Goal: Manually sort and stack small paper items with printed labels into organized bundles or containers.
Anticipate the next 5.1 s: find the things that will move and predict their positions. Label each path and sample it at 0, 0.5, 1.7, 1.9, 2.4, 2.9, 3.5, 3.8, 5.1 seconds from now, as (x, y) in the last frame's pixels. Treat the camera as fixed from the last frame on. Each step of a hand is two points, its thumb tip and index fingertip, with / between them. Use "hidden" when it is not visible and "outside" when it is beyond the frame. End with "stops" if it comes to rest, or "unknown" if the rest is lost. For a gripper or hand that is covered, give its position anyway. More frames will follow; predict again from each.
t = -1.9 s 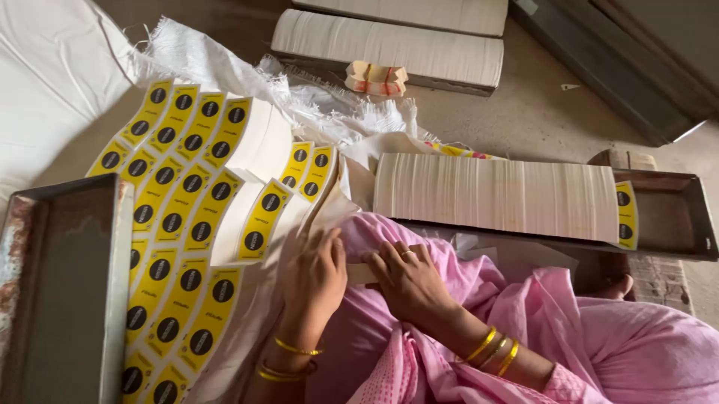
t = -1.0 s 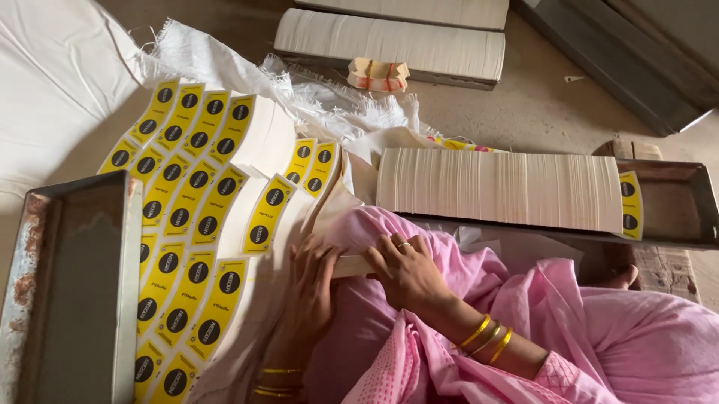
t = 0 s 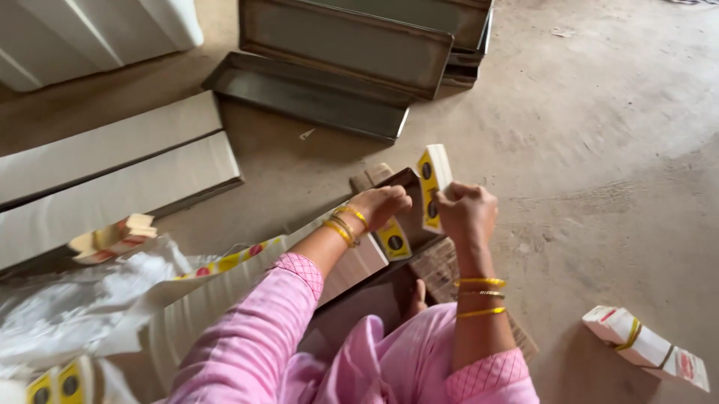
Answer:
stack of yellow labels: (435, 185) (412, 189) (380, 229) (384, 229) hidden hidden hidden hidden hidden
thin stack of yellow labels: (392, 237) (374, 235) hidden hidden hidden hidden hidden hidden hidden
stack of yellow labels: hidden hidden hidden hidden hidden hidden (92, 370) (89, 380) (132, 349)
left hand: (391, 219)/(405, 202) (367, 217)/(364, 215) (404, 258)/(373, 213) (405, 263)/(382, 217) (108, 346)/(93, 352) (83, 370)/(29, 355) outside outside outside
right hand: (437, 192)/(445, 195) (415, 198)/(424, 194) (382, 199)/(383, 195) (387, 206)/(382, 203) (389, 188)/(386, 180) (149, 353)/(145, 351) (32, 347)/(73, 338) (53, 348)/(101, 338) (124, 336)/(139, 318)

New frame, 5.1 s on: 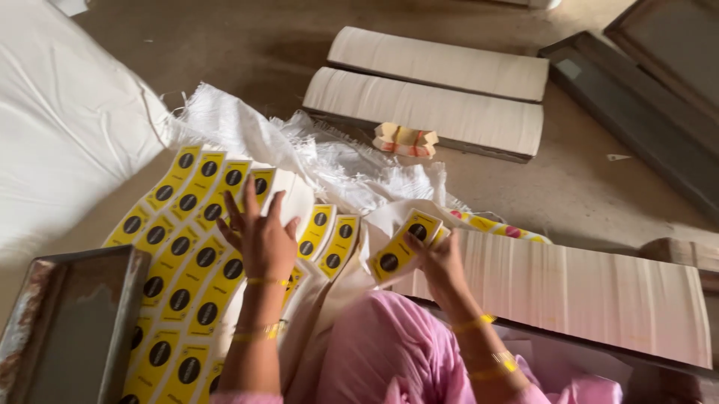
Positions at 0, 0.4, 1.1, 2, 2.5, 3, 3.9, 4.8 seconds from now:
stack of yellow labels: (404, 247) (364, 372) (365, 381) (418, 381) (405, 371) outside (715, 299) hidden
left hand: (296, 221)/(282, 192) (349, 373)/(344, 353) (297, 400)/(302, 357) (378, 352)/(371, 326) (373, 366)/(385, 345) outside outside (345, 214)/(349, 207)
right hand: (409, 235)/(418, 227) (377, 403)/(389, 334) (389, 388)/(383, 352) (459, 355)/(410, 333) (423, 388)/(424, 358) outside outside/(699, 269) (574, 290)/(560, 274)

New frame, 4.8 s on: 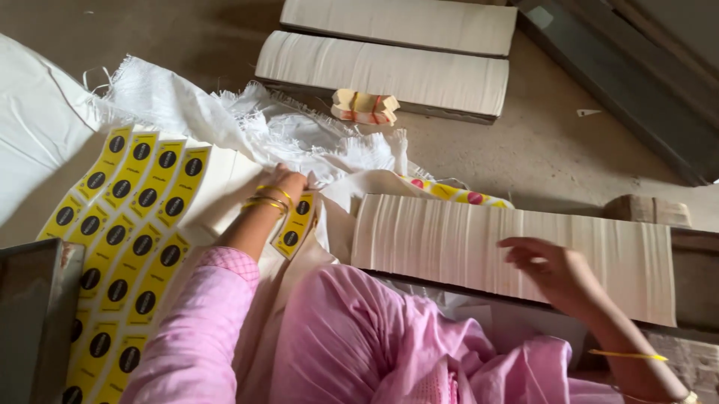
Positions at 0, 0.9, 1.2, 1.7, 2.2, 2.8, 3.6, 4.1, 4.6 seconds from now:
left hand: (298, 194)/(304, 187) (303, 190)/(304, 195) (303, 191)/(305, 196) (309, 204)/(312, 197) (304, 215)/(317, 196) (308, 199)/(314, 200) (310, 184)/(315, 186) (308, 190)/(314, 192) (308, 195)/(321, 189)
right hand: (515, 260)/(503, 245) (305, 213)/(325, 199) (300, 230)/(314, 199) (311, 246)/(326, 192) (336, 222)/(331, 201) (297, 222)/(315, 210) (302, 218)/(305, 199) (314, 218)/(321, 208) (321, 223)/(313, 208)

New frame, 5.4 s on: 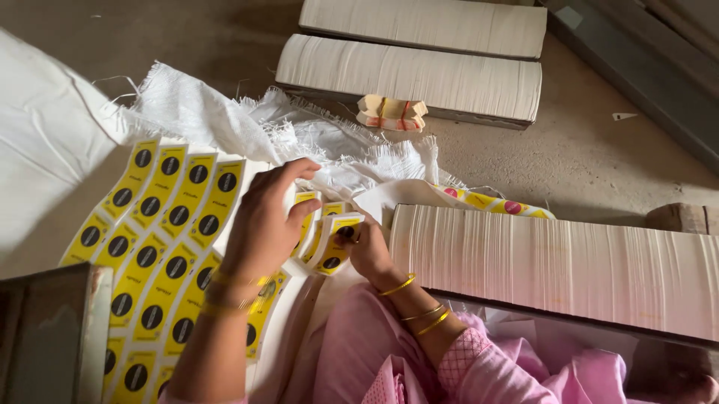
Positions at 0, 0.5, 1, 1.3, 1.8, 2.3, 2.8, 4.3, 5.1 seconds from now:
stack of yellow labels: (337, 246) (450, 303) (324, 402) outside outside (366, 401) (427, 365) (713, 285) hidden
left hand: (317, 207)/(313, 166) (251, 395)/(255, 368) outside outside (335, 382)/(329, 348) (340, 384)/(337, 351) (396, 385)/(420, 363) outside (597, 297)/(582, 232)
right hand: (337, 238)/(335, 227) (439, 307)/(438, 258) outside/(343, 388) outside/(345, 397) outside/(376, 395) outside/(371, 381) (442, 388)/(440, 374) outside outside

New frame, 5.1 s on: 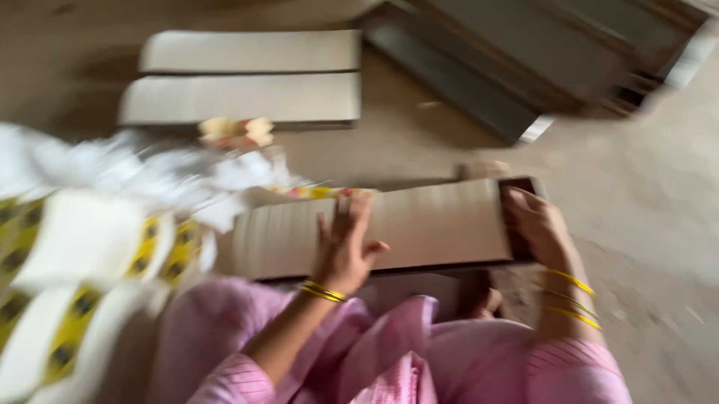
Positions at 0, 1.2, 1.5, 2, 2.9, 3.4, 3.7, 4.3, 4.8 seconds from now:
stack of yellow labels: (180, 252) (209, 234) (208, 239) (220, 247) (214, 249) (248, 247) (152, 385) outside outside
left hand: (387, 244)/(363, 195) (205, 232)/(201, 235) (202, 233)/(191, 227) (191, 234)/(185, 210) (199, 242)/(201, 243) (177, 227)/(187, 214) (209, 352)/(210, 314) outside outside
right hand: (512, 193)/(505, 193) (225, 237)/(221, 233) (220, 232)/(217, 230) (222, 228)/(231, 223) (219, 236)/(227, 229) (275, 237)/(268, 224) (178, 383)/(143, 328) outside outside

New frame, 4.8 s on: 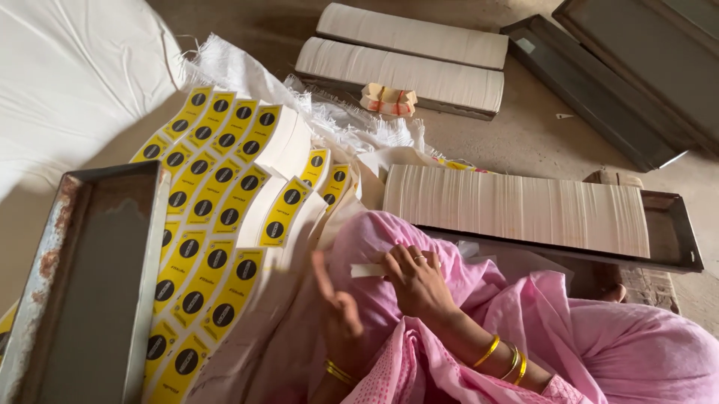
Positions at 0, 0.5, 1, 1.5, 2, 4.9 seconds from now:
stack of yellow labels: (373, 269) (410, 261) (395, 252) (362, 255) (426, 201) hidden
left hand: (364, 291)/(347, 254) (376, 266)/(385, 227) (366, 257)/(367, 240) (332, 263)/(322, 233) (409, 197)/(413, 190) (330, 156)/(333, 131)
right hand: (392, 275)/(384, 256) (426, 270)/(425, 238) (399, 274)/(399, 230) (395, 262)/(381, 238) (460, 220)/(459, 203) (339, 170)/(342, 158)

